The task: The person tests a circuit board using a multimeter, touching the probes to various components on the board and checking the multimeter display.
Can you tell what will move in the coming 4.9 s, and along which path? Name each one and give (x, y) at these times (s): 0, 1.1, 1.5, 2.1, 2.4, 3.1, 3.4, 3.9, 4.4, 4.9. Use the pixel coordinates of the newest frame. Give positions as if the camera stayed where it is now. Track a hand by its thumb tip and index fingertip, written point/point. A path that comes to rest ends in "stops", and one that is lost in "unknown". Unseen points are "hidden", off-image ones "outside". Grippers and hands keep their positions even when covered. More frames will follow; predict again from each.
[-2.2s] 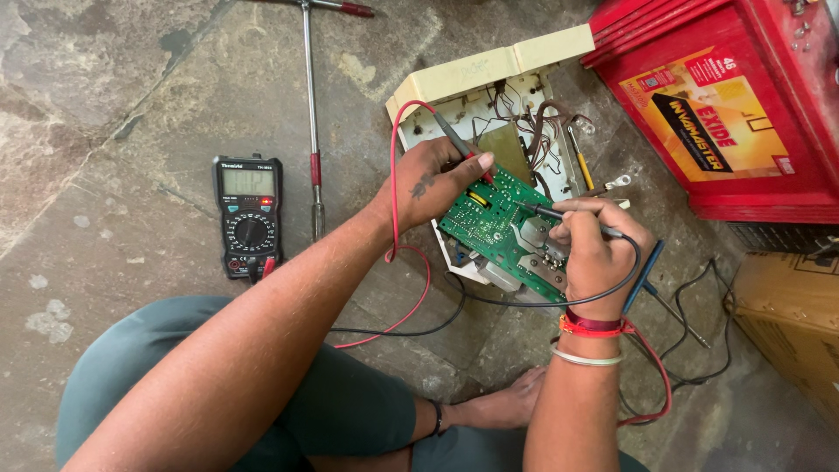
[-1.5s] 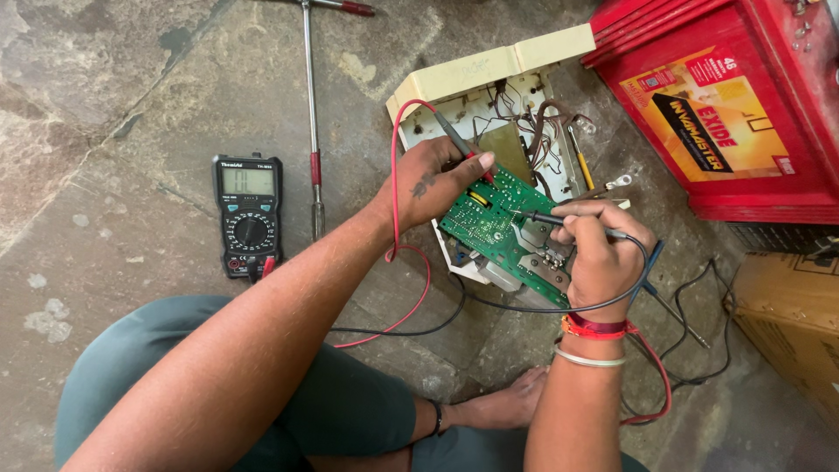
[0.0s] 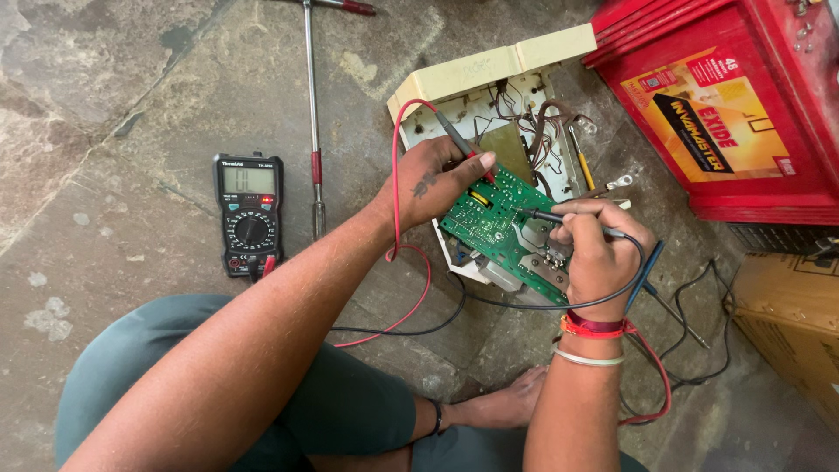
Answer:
red multimeter probe: (464, 148) (455, 143) (445, 133) (448, 136) (448, 136) (449, 138) (441, 123) (442, 126) (429, 125) (435, 128)
black multimeter probe: (568, 222) (566, 222) (567, 223) (566, 223) (565, 222) (566, 222) (568, 223) (574, 218) (561, 277) (543, 364)
left hand: (491, 162)/(478, 178) (483, 154)/(478, 177) (469, 138)/(467, 164) (474, 145)/(467, 169) (474, 146)/(468, 169) (476, 146)/(467, 170) (468, 126)/(470, 152) (470, 127)/(471, 147) (457, 128)/(461, 144) (464, 131)/(468, 146)
right hand: (577, 217)/(561, 211) (575, 216)/(559, 210) (574, 215)/(558, 209) (573, 217)/(557, 211) (573, 217)/(556, 210) (573, 218)/(557, 210) (575, 217)/(558, 210) (585, 217)/(570, 205) (507, 356)/(507, 327) (475, 384)/(504, 373)

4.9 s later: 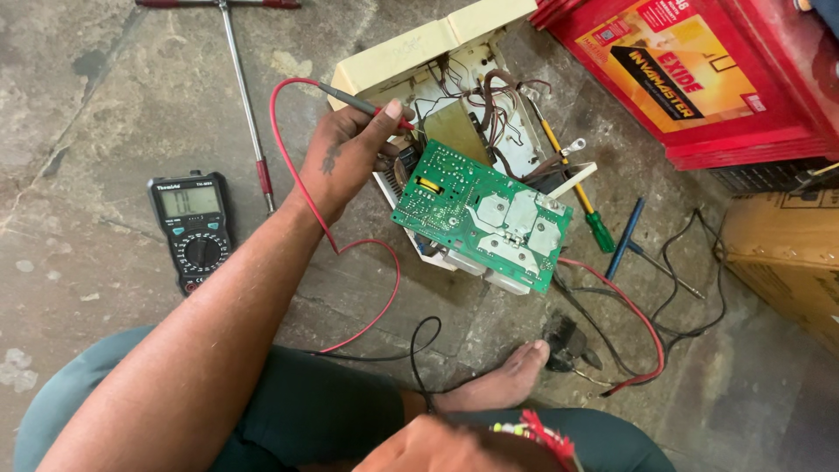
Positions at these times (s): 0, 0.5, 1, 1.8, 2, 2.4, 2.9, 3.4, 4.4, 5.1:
red multimeter probe: (368, 109) (337, 140) (336, 221) hidden hidden (289, 214) (391, 159) (443, 130) (222, 142) (381, 112)
black multimeter probe: (488, 328) (464, 452) outside outside outside outside (819, 393) (772, 329) (750, 263) (750, 309)
left hand: (396, 108)/(408, 123) (371, 134)/(381, 129) (394, 209)/(403, 160) unknown
right hand: (455, 360)/(482, 345) (428, 461)/(442, 416) (630, 471)/(699, 457) unknown

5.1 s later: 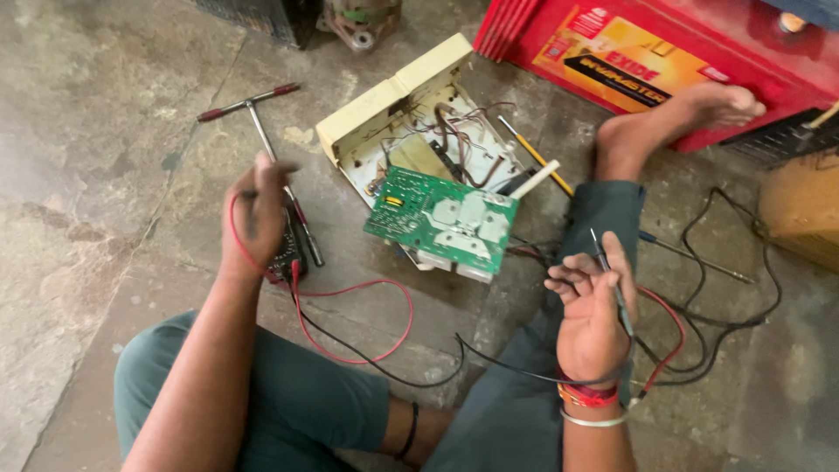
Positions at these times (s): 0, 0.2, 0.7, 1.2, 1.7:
red multimeter probe: (280, 188) (308, 175) (360, 172) (362, 176) (335, 183)
black multimeter probe: (613, 287) (585, 261) (521, 242) (475, 217) (495, 257)
left hand: (270, 165)/(296, 175) (344, 156)/(353, 150) (379, 178)/(390, 171) (380, 180)/(389, 174) (361, 192)/(374, 190)
right hand: (613, 275)/(606, 237) (581, 255)/(582, 224) (506, 232)/(513, 217) (466, 219)/(472, 199) (475, 263)/(483, 243)

